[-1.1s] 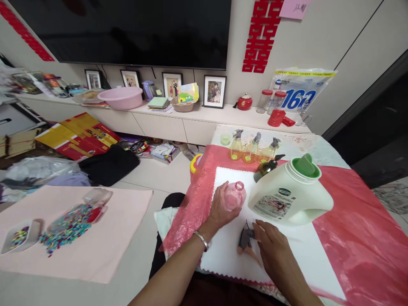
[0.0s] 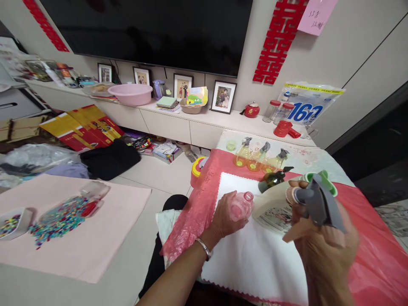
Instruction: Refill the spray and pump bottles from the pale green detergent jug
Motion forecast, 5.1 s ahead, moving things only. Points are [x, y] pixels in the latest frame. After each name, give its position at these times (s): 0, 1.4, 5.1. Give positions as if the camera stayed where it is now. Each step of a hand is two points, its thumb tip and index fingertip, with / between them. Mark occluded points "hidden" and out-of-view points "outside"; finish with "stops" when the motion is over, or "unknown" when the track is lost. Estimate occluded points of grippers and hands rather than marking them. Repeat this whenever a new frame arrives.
clear pink spray bottle: [239, 207] [241, 207] [241, 215]
grey and pink trigger spray head: [320, 208] [261, 194] hidden
left hand: [246, 221]/[236, 193] [247, 214]/[239, 194] [245, 197]/[245, 194]
right hand: [294, 206]/[301, 187] [255, 199]/[256, 188] unknown

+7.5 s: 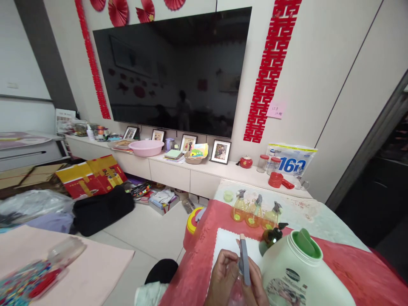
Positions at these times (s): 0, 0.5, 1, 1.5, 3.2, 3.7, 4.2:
clear pink spray bottle: [238, 291] [236, 292] [236, 292] [235, 294] outside [364, 267] hidden
grey and pink trigger spray head: [244, 260] [243, 260] [243, 261] [246, 263] outside [390, 254] hidden
left hand: [238, 263]/[237, 263] [234, 260]/[235, 260] [233, 260]/[234, 261] [234, 269]/[234, 259] outside [241, 292]/[244, 275] [238, 290]/[244, 275]
right hand: [244, 276]/[242, 258] [242, 276]/[241, 261] [241, 275]/[240, 262] [243, 276]/[242, 263] outside [356, 262]/[371, 259] unknown

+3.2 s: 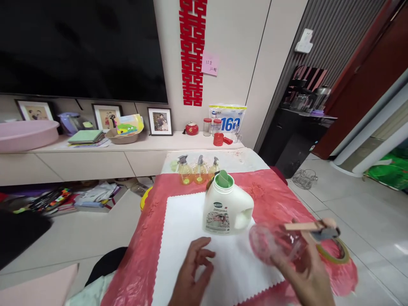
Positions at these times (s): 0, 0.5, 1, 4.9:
clear pink spray bottle: [272, 244] [264, 180] hidden [252, 179]
grey and pink trigger spray head: [321, 230] [275, 167] hidden [259, 164]
dark green pump bottle: [211, 189] [211, 189] [211, 189] [197, 256]
black pump head with tube: [217, 177] [217, 177] [217, 177] [200, 238]
left hand: [208, 265]/[207, 240] [193, 234]/[194, 222] [190, 234]/[194, 222] [212, 283]/[195, 241]
right hand: [274, 249]/[288, 225] [261, 178]/[268, 173] unknown

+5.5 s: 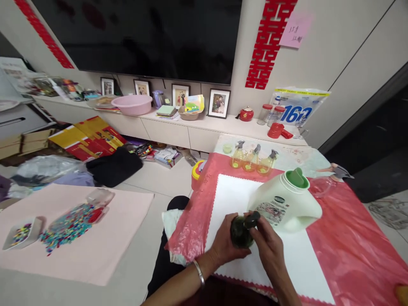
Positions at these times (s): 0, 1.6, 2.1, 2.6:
pale green detergent jug: [285, 205] [287, 205] [302, 216] hidden
dark green pump bottle: [240, 232] [236, 209] stops
black pump head with tube: [252, 220] [253, 232] stops
left hand: [249, 254]/[238, 214] [243, 223]/[229, 196] stops
right hand: [252, 225]/[251, 214] [304, 212]/[306, 205] [326, 216]/[326, 207] unknown

